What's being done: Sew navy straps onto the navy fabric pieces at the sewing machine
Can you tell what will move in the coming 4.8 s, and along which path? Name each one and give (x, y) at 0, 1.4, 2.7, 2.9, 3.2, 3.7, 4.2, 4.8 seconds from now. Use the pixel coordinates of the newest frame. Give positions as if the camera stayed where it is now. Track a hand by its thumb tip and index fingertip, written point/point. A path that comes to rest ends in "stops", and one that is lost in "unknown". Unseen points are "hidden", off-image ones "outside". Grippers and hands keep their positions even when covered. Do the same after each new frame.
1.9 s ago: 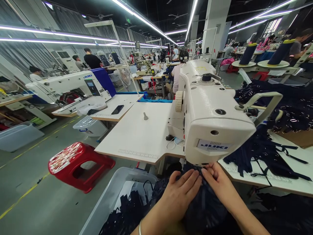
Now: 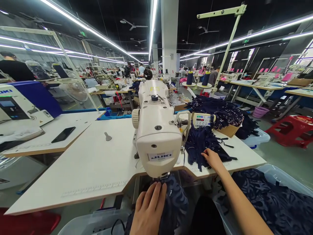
navy patterned fabric piece: (171, 201) (171, 213) (171, 208) (172, 207) (176, 203) (177, 200) (177, 198) (176, 201)
navy strap: (202, 151) (173, 176) (169, 181) (169, 181) hidden hidden hidden hidden
left hand: (154, 204)/(167, 185) (165, 208)/(171, 193) (169, 208)/(171, 190) (169, 209)/(171, 190) (170, 204)/(171, 188) (172, 199)/(169, 185) (173, 198)/(169, 184) (173, 201)/(166, 185)
right hand: (201, 150)/(202, 150) (169, 175)/(173, 176) (169, 174)/(170, 177) (169, 175)/(170, 178) (168, 173)/(166, 175) (167, 171)/(167, 171) (166, 171)/(166, 172) (166, 171)/(164, 171)

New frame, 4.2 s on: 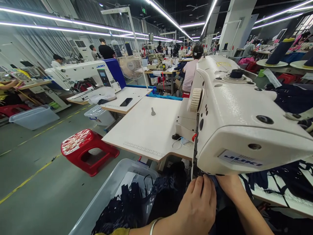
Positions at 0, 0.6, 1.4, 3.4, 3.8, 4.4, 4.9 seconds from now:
navy patterned fabric piece: (219, 199) (217, 200) (218, 203) hidden hidden (168, 199) (179, 192)
navy strap: hidden hidden hidden outside (241, 209) (212, 207) (216, 208)
right hand: (208, 164)/(208, 165) (208, 164)/(205, 162) (210, 162)/(205, 161) outside (238, 209)/(229, 199) (219, 214)/(211, 216) (219, 208)/(217, 212)

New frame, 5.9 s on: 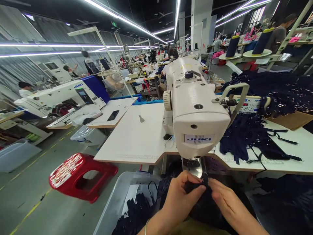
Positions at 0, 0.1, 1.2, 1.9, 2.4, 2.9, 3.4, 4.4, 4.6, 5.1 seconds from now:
navy patterned fabric piece: (201, 209) (202, 211) (201, 209) (199, 191) (203, 187) (202, 187) (199, 199) (201, 206) (199, 200) (202, 189)
navy strap: (204, 179) (206, 179) (207, 175) (199, 166) (197, 164) (197, 164) (203, 167) (205, 174) (199, 167) (198, 166)
left hand: (204, 189)/(198, 187) (204, 189)/(200, 188) (200, 187)/(195, 187) (194, 189)/(200, 179) (196, 181)/(199, 172) (198, 180)/(198, 169) (202, 181)/(197, 172) (200, 183)/(197, 185) (194, 176)/(192, 175) (191, 186)/(199, 178)
right hand: (210, 191)/(202, 188) (210, 191)/(201, 186) (201, 180)/(199, 180) (195, 166)/(197, 162) (200, 156)/(200, 160) (198, 155)/(197, 160) (201, 175)/(203, 180) (201, 182)/(204, 187) (197, 173)/(204, 181) (199, 160)/(201, 164)

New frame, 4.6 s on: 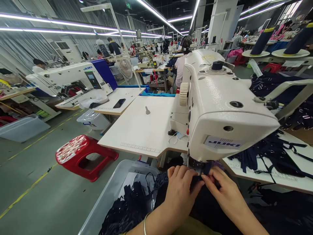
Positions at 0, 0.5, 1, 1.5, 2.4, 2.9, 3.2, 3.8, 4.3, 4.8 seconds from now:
navy patterned fabric piece: (203, 204) (207, 192) (204, 191) (207, 190) (198, 181) (206, 191) (204, 196) (209, 202) (210, 200) (195, 204)
left hand: (201, 178)/(198, 176) (195, 187)/(205, 180) (204, 180)/(203, 167) (204, 180)/(203, 166) (205, 179)/(202, 166) (202, 182)/(202, 174) (170, 180)/(173, 184) (200, 195)/(199, 195) (203, 203)/(203, 192) (212, 226)/(205, 199)
right hand: (204, 175)/(210, 184) (206, 162)/(208, 166) (204, 152)/(199, 153) (203, 152)/(202, 155) (206, 162)/(202, 166) unknown

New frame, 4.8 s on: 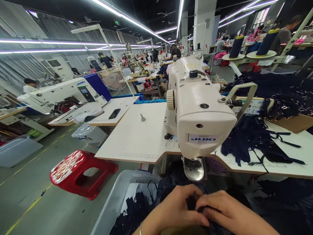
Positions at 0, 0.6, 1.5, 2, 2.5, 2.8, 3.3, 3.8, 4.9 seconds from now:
navy patterned fabric piece: (193, 202) (202, 191) (203, 184) (203, 184) (204, 182) (204, 182) (202, 186) (203, 186) (203, 182)
left hand: (210, 221)/(202, 196) (194, 180)/(202, 172) (192, 175)/(196, 164) (191, 174)/(194, 163) (201, 178)/(196, 163) (201, 182)/(198, 165) (195, 181)/(197, 167) (195, 178)/(196, 165) (195, 179)/(195, 165)
right hand: (201, 200)/(197, 206) (199, 159)/(198, 159) (201, 155)/(197, 157) (200, 157)/(197, 157) (199, 156)/(199, 162) (200, 155)/(201, 160) (201, 158)/(202, 159) (201, 156)/(202, 158) (199, 155)/(199, 158)

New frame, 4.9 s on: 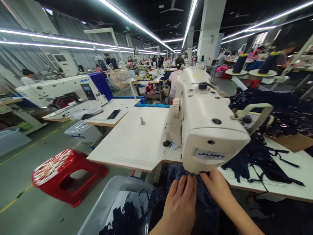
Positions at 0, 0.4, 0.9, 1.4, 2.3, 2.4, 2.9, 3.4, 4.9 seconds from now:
navy patterned fabric piece: (203, 199) (199, 194) (205, 199) (224, 220) (206, 216) (205, 216) (197, 215) (200, 212) (199, 207)
navy strap: hidden hidden hidden hidden (250, 161) (254, 164) (215, 172) (207, 175) (196, 177)
left hand: (194, 194)/(195, 178) (188, 192)/(194, 178) (195, 197)/(197, 180) unknown
right hand: (200, 168)/(199, 171) (203, 166)/(199, 170) (217, 178)/(214, 188) (233, 191)/(225, 193) (246, 153)/(246, 156) (250, 156)/(250, 160) (204, 179)/(205, 177) (200, 176)/(200, 175) (200, 166)/(196, 163)

